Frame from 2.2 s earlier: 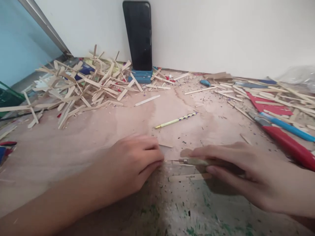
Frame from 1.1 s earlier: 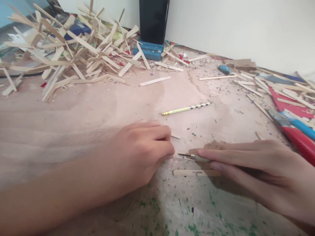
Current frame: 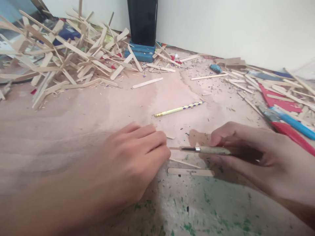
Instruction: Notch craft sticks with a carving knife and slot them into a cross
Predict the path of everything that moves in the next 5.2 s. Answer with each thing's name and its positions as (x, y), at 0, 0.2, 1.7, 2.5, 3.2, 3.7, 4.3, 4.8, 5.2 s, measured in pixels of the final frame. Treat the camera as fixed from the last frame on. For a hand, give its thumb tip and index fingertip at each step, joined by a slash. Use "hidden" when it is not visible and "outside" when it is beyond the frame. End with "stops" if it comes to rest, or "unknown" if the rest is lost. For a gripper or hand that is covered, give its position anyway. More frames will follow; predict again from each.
wooden-handled carving knife: (219, 151) hidden (205, 166) (199, 169) (223, 155) (210, 158) (203, 156) stops
notched wooden craft stick: (179, 162) (178, 165) (176, 165) (175, 165) (178, 160) (175, 155) stops
left hand: (162, 156)/(165, 164) (163, 160)/(165, 170) (157, 154)/(162, 169) (157, 153)/(162, 166) (161, 158)/(163, 165) (159, 149)/(158, 159) stops

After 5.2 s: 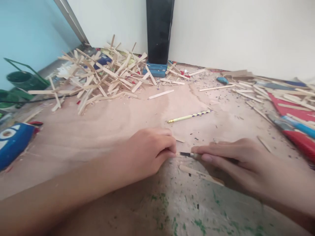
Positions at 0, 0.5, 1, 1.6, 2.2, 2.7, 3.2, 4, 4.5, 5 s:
wooden-handled carving knife: (209, 157) (210, 158) (209, 160) (211, 159) (213, 165) (207, 165) (204, 164) (203, 154) (203, 155) (202, 156)
notched wooden craft stick: (181, 156) (181, 157) (181, 157) (182, 157) (185, 162) (183, 163) (182, 161) (180, 153) stops
left hand: (169, 150)/(169, 159) (169, 151)/(169, 159) (170, 151)/(169, 160) (170, 150)/(170, 159) (176, 155)/(174, 164) (169, 154)/(170, 169) (168, 155)/(167, 169) (169, 148)/(168, 159) (164, 148)/(165, 159) (169, 148)/(168, 156)
right hand: (199, 157)/(186, 158) (202, 158)/(187, 156) (201, 157)/(189, 163) (204, 158)/(191, 155) (208, 165)/(192, 163) (206, 171)/(187, 163) (205, 169)/(188, 164) (203, 155)/(189, 152) unknown

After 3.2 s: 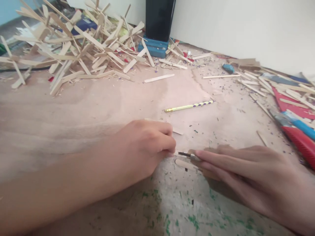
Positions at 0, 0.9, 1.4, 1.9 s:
wooden-handled carving knife: (208, 161) (207, 150) (207, 151) (207, 153)
notched wooden craft stick: (181, 156) (180, 147) stops
left hand: (166, 148)/(164, 164) (168, 141)/(166, 153) (162, 140)/(163, 153) (167, 141)/(166, 150)
right hand: (208, 166)/(189, 160) (207, 151)/(190, 146) unknown

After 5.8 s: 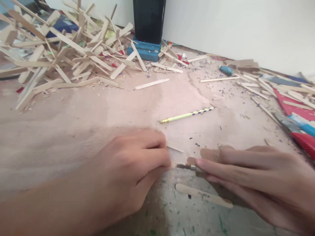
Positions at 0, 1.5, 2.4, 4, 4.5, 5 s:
wooden-handled carving knife: (209, 172) (211, 173) (234, 133) (240, 134) stops
notched wooden craft stick: (177, 166) (178, 167) (182, 168) (154, 110) (157, 103) (169, 119)
notched wooden craft stick: (170, 147) (170, 147) (170, 147) hidden (173, 125) (175, 130)
left hand: (166, 159)/(168, 175) (164, 159)/(168, 174) (167, 162)/(171, 173) (141, 104)/(142, 108) (150, 112)/(151, 104) (150, 124)/(161, 127)
right hand: (219, 174)/(192, 170) (221, 175)/(192, 165) (212, 142)/(204, 135) unknown

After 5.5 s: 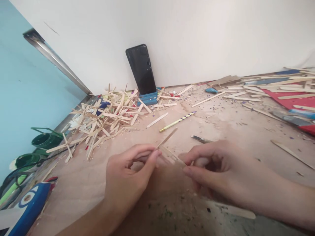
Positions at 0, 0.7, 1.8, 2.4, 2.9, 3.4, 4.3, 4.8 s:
wooden-handled carving knife: (221, 147) (221, 147) hidden (208, 174) (207, 181) (206, 178) (211, 179) (212, 180)
notched wooden craft stick: (162, 142) (164, 143) (175, 177) (178, 178) stops
notched wooden craft stick: (175, 158) (193, 146) (187, 143) stops
left hand: (158, 152)/(160, 153) (159, 146)/(158, 150) (160, 181)/(169, 191) (166, 183)/(168, 197) (165, 183)/(167, 198) (164, 185)/(164, 203) (164, 187)/(161, 207) (164, 188)/(163, 204)
right hand: (177, 172)/(185, 182) (199, 135)/(205, 146) unknown

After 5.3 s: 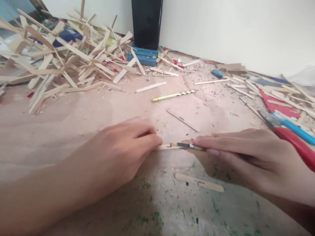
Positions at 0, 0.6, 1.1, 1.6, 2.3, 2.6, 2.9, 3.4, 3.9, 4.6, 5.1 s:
wooden-handled carving knife: (209, 149) (202, 150) (204, 149) (207, 147) (233, 128) stops
notched wooden craft stick: (170, 146) (168, 146) (168, 146) (170, 146) (163, 137) (166, 137) (166, 135) (187, 133) (183, 122) (185, 118) (182, 118)
notched wooden craft stick: (182, 121) (182, 121) (182, 121) (182, 121) (182, 121) (182, 121) (183, 117) (204, 103) (191, 109) (197, 103) (181, 126)
left hand: (152, 141)/(159, 148) (152, 143)/(156, 156) (153, 144)/(157, 156) (157, 146)/(157, 154) (147, 137)/(146, 140) (152, 137)/(148, 139) (158, 139)/(147, 146) (205, 140)/(173, 145) (186, 142)/(168, 140) (188, 143)/(168, 138) (189, 138)/(168, 135)
right hand: (214, 146)/(190, 145) (201, 147)/(183, 146) (204, 147)/(182, 146) (207, 147)/(189, 143) (230, 162)/(209, 154) (198, 137)/(197, 141) (186, 134)/(189, 123) (200, 109)/(196, 119) (196, 123)/(188, 117) (205, 115)/(193, 120) (203, 140)/(184, 135)

